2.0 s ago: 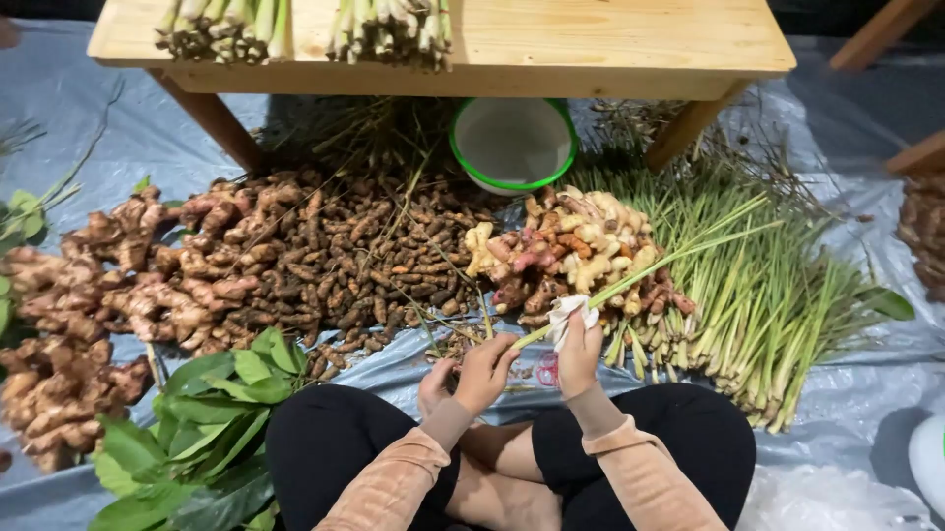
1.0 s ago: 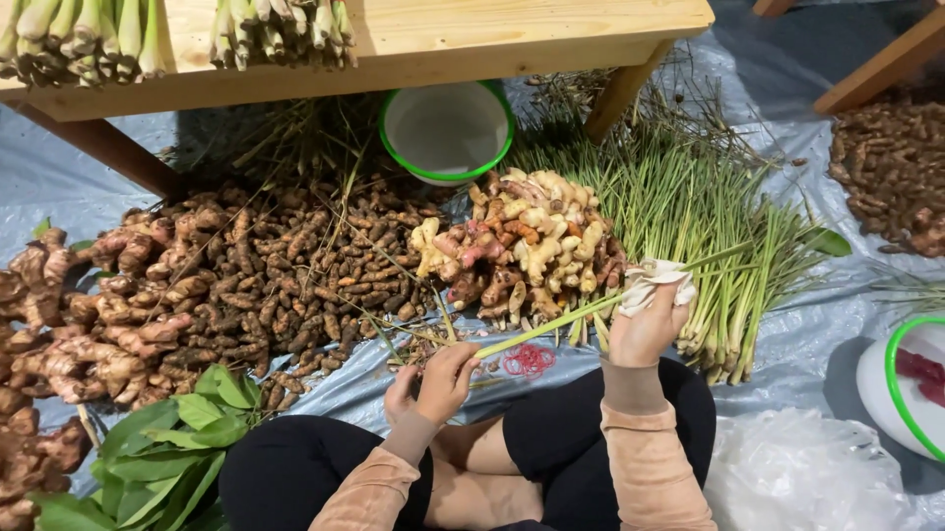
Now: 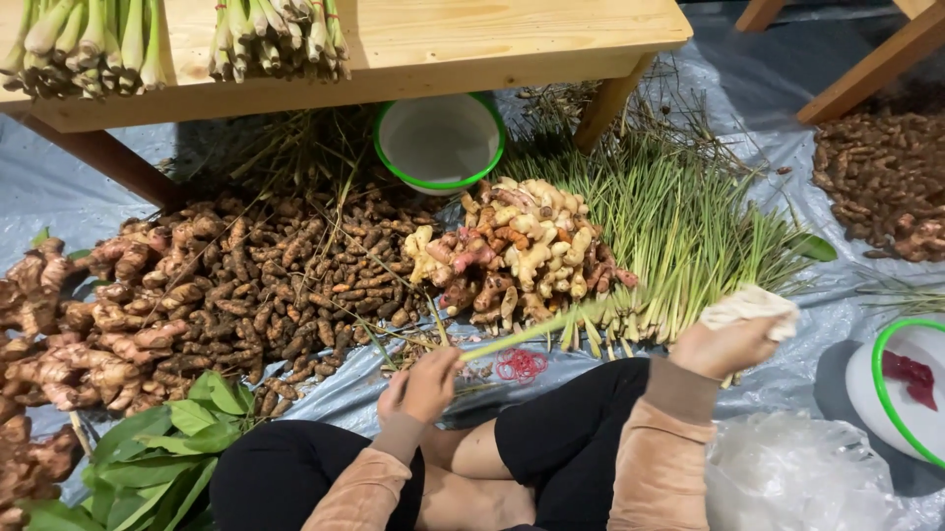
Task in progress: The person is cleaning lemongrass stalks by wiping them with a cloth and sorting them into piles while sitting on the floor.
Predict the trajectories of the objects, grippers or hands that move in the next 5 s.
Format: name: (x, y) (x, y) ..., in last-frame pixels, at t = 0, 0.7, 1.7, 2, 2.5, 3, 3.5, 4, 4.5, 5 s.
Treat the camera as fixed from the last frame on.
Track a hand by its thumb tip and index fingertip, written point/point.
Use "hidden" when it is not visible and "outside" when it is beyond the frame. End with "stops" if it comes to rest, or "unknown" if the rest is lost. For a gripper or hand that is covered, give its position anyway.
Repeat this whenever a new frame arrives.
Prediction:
white wiping cloth: (750, 310) (499, 310) (468, 335) (458, 344) (465, 342) (456, 354) (461, 347) (447, 352) (484, 344) (456, 402)
long forked lemongrass stalk: (554, 323) (542, 249) (495, 224) (499, 212) (524, 222) (528, 227) (530, 233) (522, 246) (544, 267) (518, 298)
left hand: (455, 363)/(464, 353) (459, 356)/(469, 357) (440, 353)/(451, 359) (442, 357)/(452, 366) (439, 361)/(449, 378) (435, 366)/(451, 366) (437, 367)/(444, 382) (422, 366)/(438, 364) (443, 388)/(443, 404) (426, 458)/(434, 454)
right hand: (790, 300)/(769, 314) (495, 314)/(503, 289) (484, 324)/(467, 315) (458, 348)/(448, 337) (462, 343)/(456, 329) (443, 358)/(446, 361) (461, 342)/(453, 359) (437, 362)/(436, 363) (488, 336)/(476, 350) (452, 396)/(448, 406)

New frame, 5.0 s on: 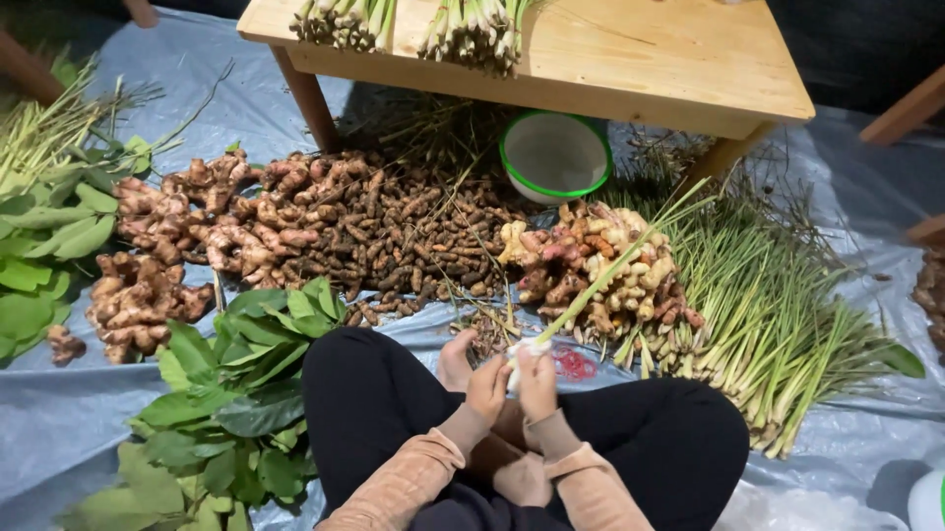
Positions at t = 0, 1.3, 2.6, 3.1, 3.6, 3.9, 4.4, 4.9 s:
white wiping cloth: (526, 355) (592, 371) (574, 328) (688, 290) (627, 295) (629, 301) (603, 306) (663, 296)
long forked lemongrass stalk: (607, 276) (684, 307) (629, 261) (670, 299) (685, 227) (722, 230) (684, 213) (692, 273)
left hand: (506, 365)/(509, 370) (530, 418)/(514, 404) (539, 358)/(543, 367) (564, 367)/(564, 382) (601, 316)/(597, 332) (599, 314)/(604, 326) (582, 319)/(595, 324) (574, 352)/(580, 360)
right hand: (524, 348)/(517, 358) (595, 365)/(586, 359) (574, 325)/(571, 340) (698, 282)/(685, 278) (629, 286)/(620, 298) (632, 293)/(619, 307) (593, 307)/(589, 312) (664, 290)/(649, 295)

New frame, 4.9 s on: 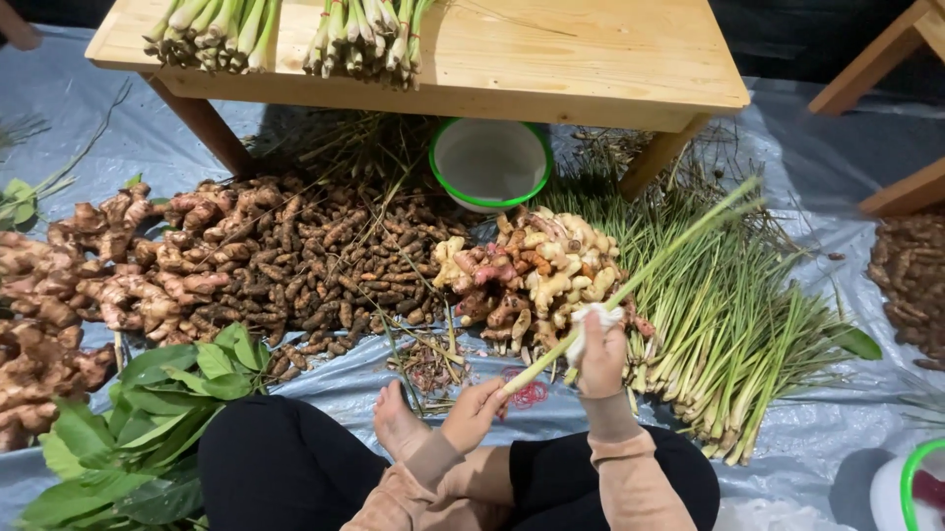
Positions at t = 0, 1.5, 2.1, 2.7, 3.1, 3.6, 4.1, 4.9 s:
white wiping cloth: (592, 322) (661, 320) (704, 331) (526, 361) (455, 404) (438, 408) (423, 429) (407, 426)
long forked lemongrass stalk: (622, 294) (604, 346) (591, 369) (492, 255) (445, 262) (435, 259) (144, 36) outside
left hand: (502, 395)/(508, 404) (487, 420)/(492, 424) (470, 426)/(474, 431) (445, 395)/(451, 381) (427, 395)/(434, 386) (389, 389)/(400, 383) (171, 154)/(143, 114) (165, 37)/outside
right hand: (593, 315)/(578, 322) (669, 312)/(651, 308) (726, 321)/(716, 315) (526, 362)/(516, 365) (445, 421)/(442, 409) (426, 422)/(425, 407) (417, 382)/(406, 390) (385, 390)/(389, 379)

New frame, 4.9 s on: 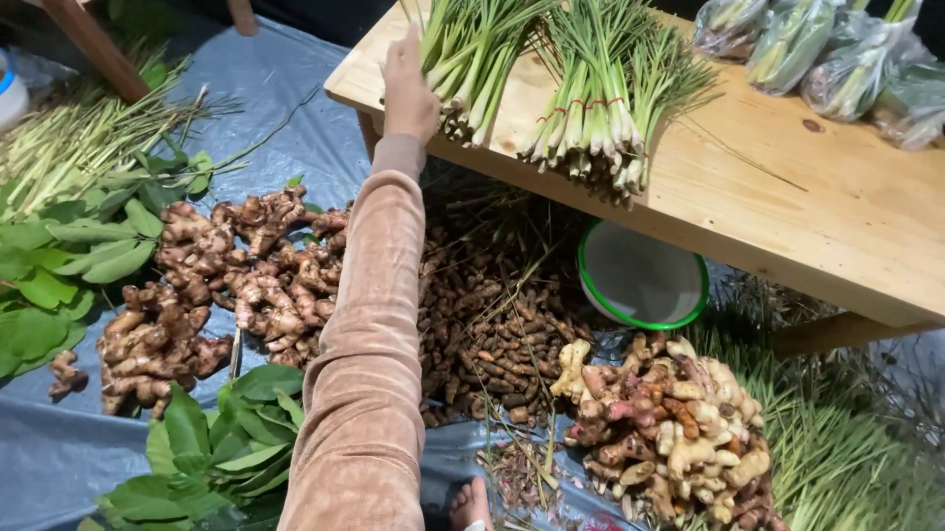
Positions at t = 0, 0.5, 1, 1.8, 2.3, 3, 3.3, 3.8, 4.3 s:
white wiping cloth: (475, 527) outside outside outside outside outside outside outside outside
short thin lemongrass stalk: hidden hidden hidden hidden hidden hidden hidden (702, 494) (680, 523)
left hand: (411, 87)/(418, 28) (374, 172)/(389, 146) (486, 468)/(501, 463) outside outside outside outside outside outside
right hand: (464, 476)/(469, 460) outside/(480, 489) outside/(503, 525) outside outside outside outside outside/(678, 523) outside

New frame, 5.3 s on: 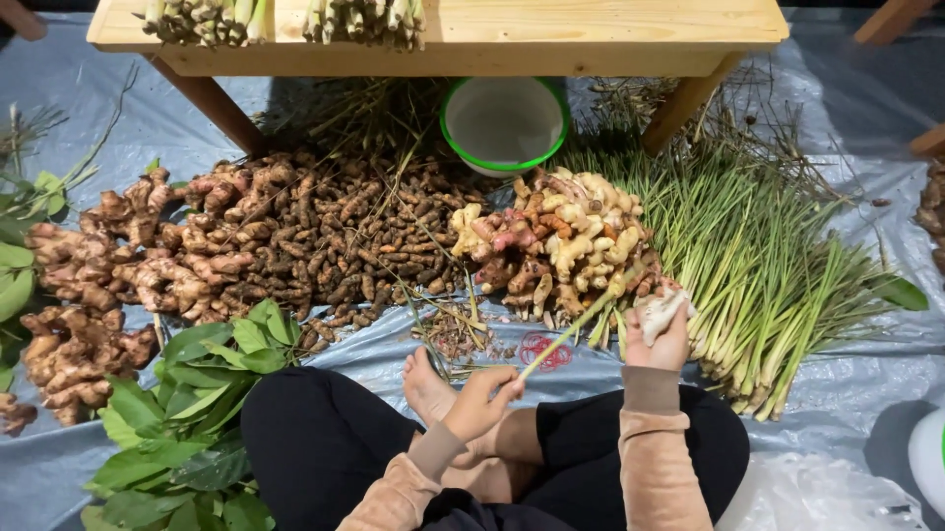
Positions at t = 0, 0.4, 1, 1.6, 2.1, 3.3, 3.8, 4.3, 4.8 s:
white wiping cloth: (661, 314) (549, 335) (533, 342) (509, 358) (510, 375) (534, 357) (525, 366) (580, 342) (430, 407)
short thin lemongrass stalk: (576, 324) (567, 295) (550, 300) (496, 294) (525, 306) (589, 293) (561, 308) (506, 377) (338, 213)
left hand: (517, 388)/(517, 395) (532, 358)/(536, 373) (514, 351)/(519, 366) (490, 336)/(501, 345) (503, 344)/(511, 356) (495, 346)/(506, 328) (498, 377)/(504, 392) (446, 420)/(446, 436) (304, 309)/(315, 321)
right hand: (683, 301)/(669, 283) (548, 320)/(537, 342) (522, 333)/(517, 357) (500, 376)/(495, 380) (499, 380)/(494, 386) (530, 350)/(523, 347) (523, 350)/(514, 354) (587, 319)/(572, 320) (429, 402)/(433, 390)

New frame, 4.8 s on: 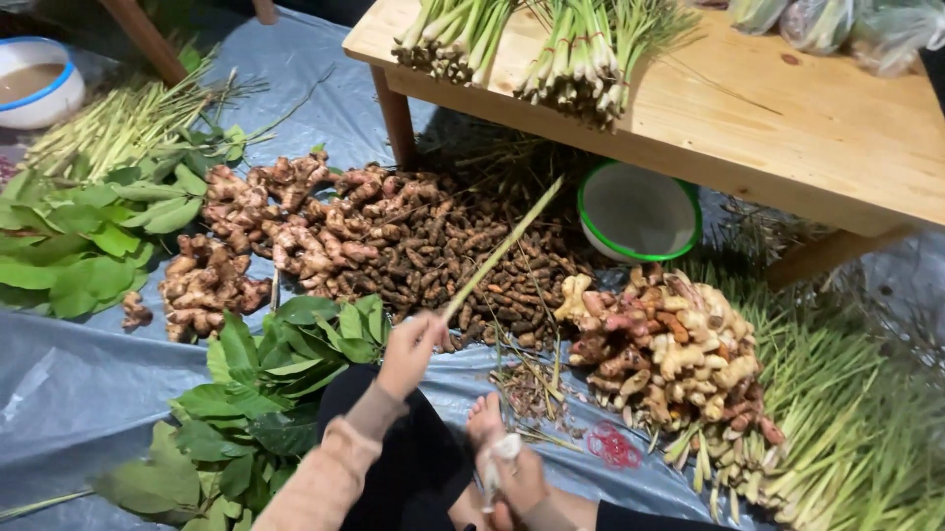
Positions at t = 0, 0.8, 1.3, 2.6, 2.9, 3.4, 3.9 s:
white wiping cloth: (499, 459) (489, 465) (484, 468) (841, 430) (841, 458) (802, 461) (795, 459)
short thin lemongrass stalk: (499, 254) outside (430, 15) hidden hidden hidden hidden
left hand: (439, 327)/(444, 341) (429, 39)/(427, 50) (429, 42)/(428, 69) (549, 470)/(549, 472) (556, 475)/(557, 476) (555, 474)/(553, 474) (546, 475)/(544, 473)
right hand: (500, 454)/(505, 443) (490, 425)/(478, 440) (490, 412)/(474, 426) (859, 424)/(842, 428) (870, 443)/(853, 466) (802, 465)/(815, 477) (794, 463)/(805, 466)

